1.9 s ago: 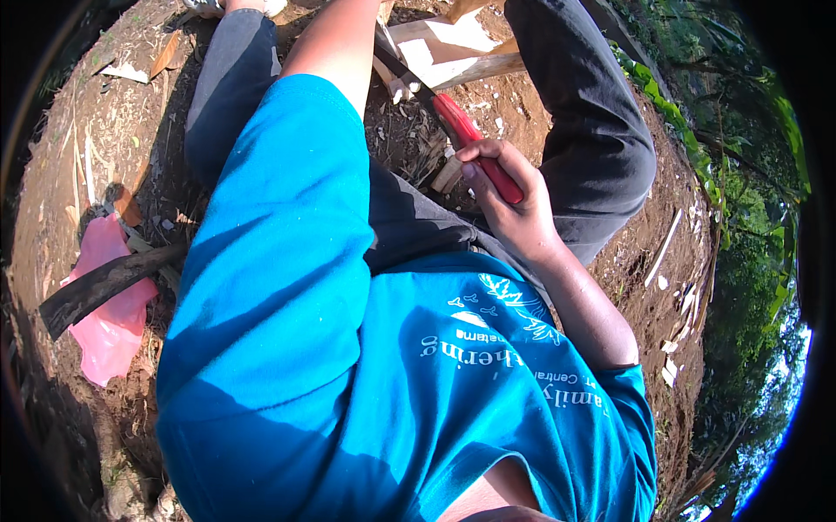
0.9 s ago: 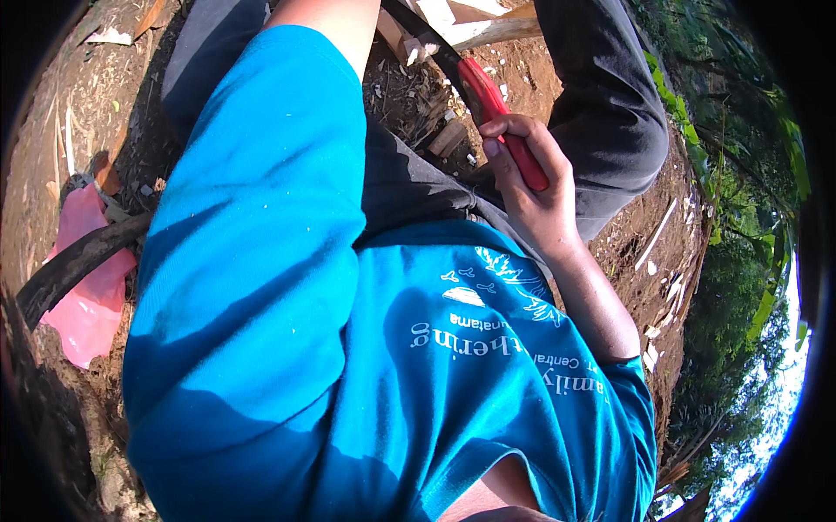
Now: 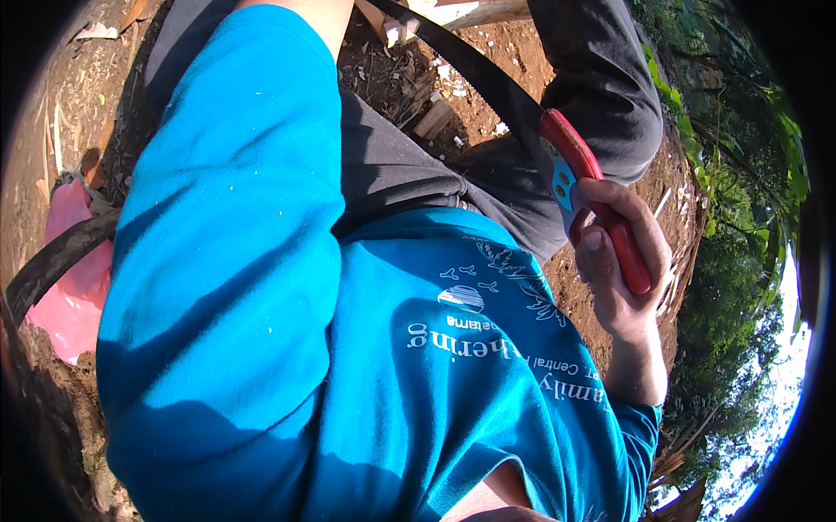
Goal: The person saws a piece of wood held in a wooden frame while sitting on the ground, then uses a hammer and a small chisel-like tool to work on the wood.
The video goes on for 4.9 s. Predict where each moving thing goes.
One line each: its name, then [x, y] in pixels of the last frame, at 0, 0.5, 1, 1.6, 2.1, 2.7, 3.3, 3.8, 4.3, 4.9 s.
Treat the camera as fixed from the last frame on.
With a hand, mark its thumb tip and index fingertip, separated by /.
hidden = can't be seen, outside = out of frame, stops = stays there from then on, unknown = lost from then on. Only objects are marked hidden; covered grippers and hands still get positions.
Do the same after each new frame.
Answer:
red-handled hand saw: [533, 124] [422, 17] [433, 27] outside [477, 43] [492, 72] [463, 45] [432, 52] [444, 5] [422, 1]
wooden box frame: [451, 10] [451, 15] [444, 17] [387, 22] [393, 15] [466, 8] [394, 31] [430, 18] [385, 19] [451, 8]
right hand: [589, 228]/[586, 186] [437, 64]/[429, 41] [452, 89]/[448, 64] outside [542, 82]/[523, 50] [556, 142]/[546, 100] [517, 104]/[507, 83] [451, 120]/[449, 102] [449, 27]/[432, 16] [457, 59]/[441, 43]

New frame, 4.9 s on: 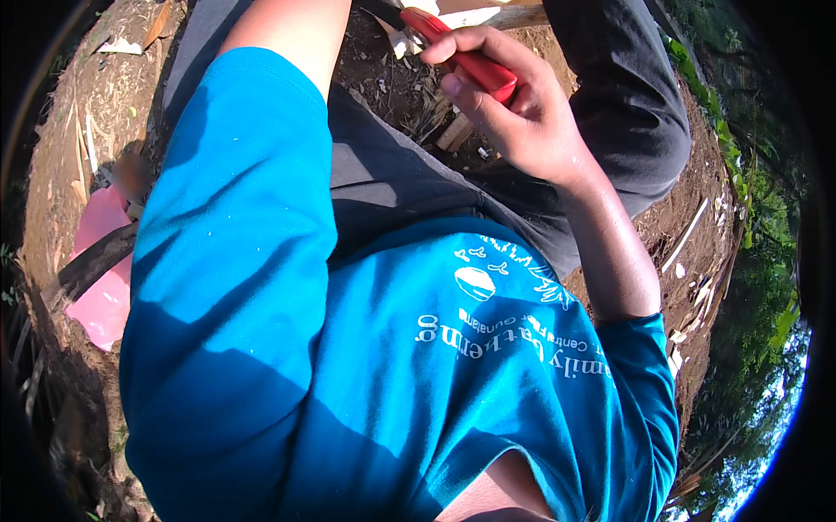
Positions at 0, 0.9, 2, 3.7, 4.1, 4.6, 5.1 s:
red-handled hand saw: [411, 22] outside [547, 170] [413, 21] [445, 67] [415, 48] [432, 50]
wooden box frame: [470, 13] [437, 24] [466, 11] [465, 17] [452, 8] outside [465, 2]
right hand: [453, 81]/[436, 65] outside [599, 293]/[614, 241] [448, 71]/[436, 35] [479, 136]/[475, 101] [458, 126]/[452, 89] [465, 122]/[465, 95]

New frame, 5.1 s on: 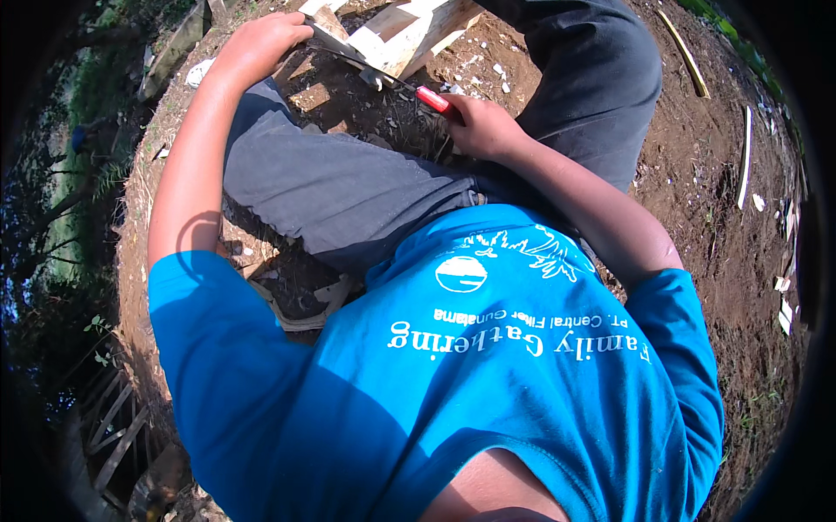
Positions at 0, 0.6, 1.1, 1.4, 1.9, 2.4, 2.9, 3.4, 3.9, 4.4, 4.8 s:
red-handled hand saw: [392, 81] [399, 77] [400, 119] [406, 128] [401, 92] [397, 90] [367, 81] [335, 67] [336, 70] [390, 85] [388, 90]
wooden box frame: [402, 31] [394, 41] [394, 41] [396, 44] [411, 51] [417, 47] [421, 61] [399, 37] [400, 28] [392, 27] [388, 25]
left hand: [282, 47]/[297, 35] [302, 47]/[281, 31] [354, 89]/[344, 92] [317, 3]/outside outside outside outside outside outside outside [290, 56]/[285, 50]
right hand: [447, 124]/[440, 103] [485, 127]/[453, 69] [482, 164]/[458, 119] [495, 189]/[464, 140] [473, 119]/[446, 93] [465, 125]/[439, 105] [411, 102]/[396, 92] [352, 91]/[343, 81] [386, 97]/[371, 87] [448, 125]/[431, 99] [429, 125]/[417, 108]

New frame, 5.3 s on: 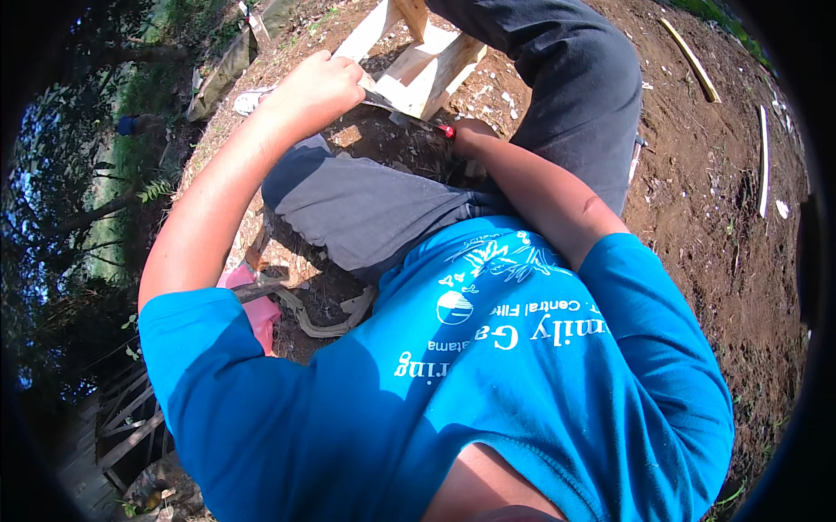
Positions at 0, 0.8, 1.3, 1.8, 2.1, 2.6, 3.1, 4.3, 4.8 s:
red-handled hand saw: [411, 121] [609, 34] [703, 203] [667, 214] [676, 208] [682, 198] [675, 197] hidden [604, 268]
wooden box frame: [415, 63] [400, 62] [410, 60] [409, 59] [406, 60] [436, 69] [430, 73] [421, 69] [421, 69]
wooden-handled hammer: hidden hidden [629, 172] hidden hidden hidden hidden [748, 156] hidden
blue-handled chisel: hidden hidden hidden hidden hidden hidden hidden [331, 195] [160, 78]
left hand: [334, 95]/[337, 96] [348, 28]/outside [364, 114]/[368, 80] [395, 95]/[393, 77] [431, 60]/[403, 50] [385, 34]/[392, 40] [383, 53]/[395, 59] [337, 205]/[324, 199] [137, 70]/[146, 57]
right hand: [453, 150]/[452, 141] [721, 95]/[705, 61] [660, 219]/[683, 207] [625, 190]/[629, 188] [631, 186]/[628, 188] [637, 188]/[631, 193] [641, 179]/[637, 184] [727, 159]/[730, 166] unknown

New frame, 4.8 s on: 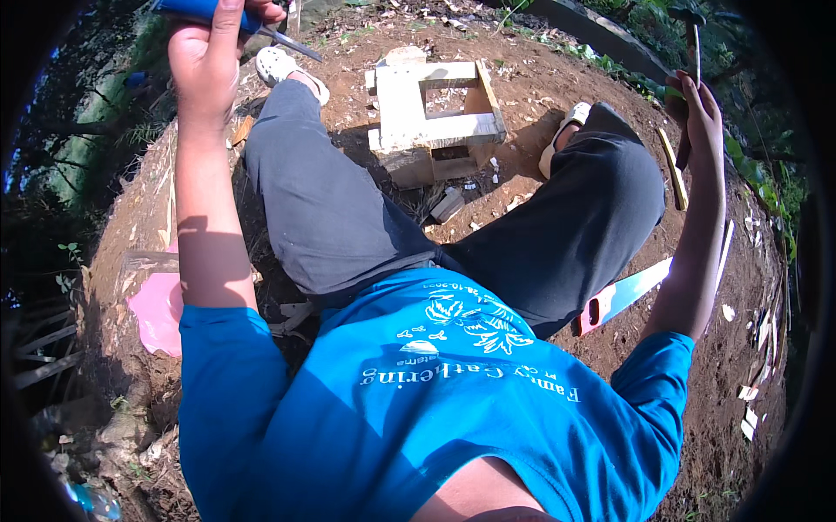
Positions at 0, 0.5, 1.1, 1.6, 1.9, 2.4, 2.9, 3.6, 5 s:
wooden-handled hammer: [692, 72] outside [583, 13] outside outside outside outside outside outside
blue-handled chisel: [238, 18] [396, 26] [384, 31] outside outside outside outside outside outside
right hand: [686, 76]/[675, 72] outside outside outside outside outside outside outside outside

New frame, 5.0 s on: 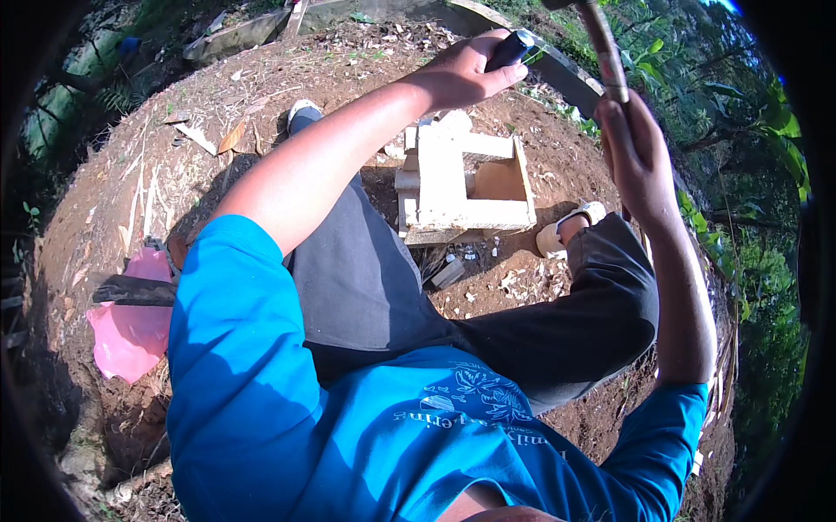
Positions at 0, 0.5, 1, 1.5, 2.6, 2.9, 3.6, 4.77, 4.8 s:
wooden-handled hammer: [614, 85] [653, 65] [634, 101] [625, 176] [626, 191] [627, 186] [628, 195] [524, 158] [522, 159]
blue-handled chisel: [507, 52] [502, 50] [445, 75] hidden [396, 56] [413, 70] [439, 99] [443, 107] [446, 108]
left hand: [525, 77]/[515, 67] [522, 74]/[515, 64] [473, 16]/[467, 24] [463, 44]/[447, 40] [411, 69]/[412, 60] [418, 89]/[409, 79] [440, 120]/[435, 107] [456, 125]/[448, 110] [457, 126]/[448, 111]
right hand: [614, 103]/[605, 112] [628, 88]/[615, 100] [628, 110]/[615, 118] [611, 130]/[604, 145] [603, 133]/[597, 149] [601, 136]/[596, 151] [607, 141]/[601, 157] [507, 192]/[530, 180] [508, 193]/[529, 180]

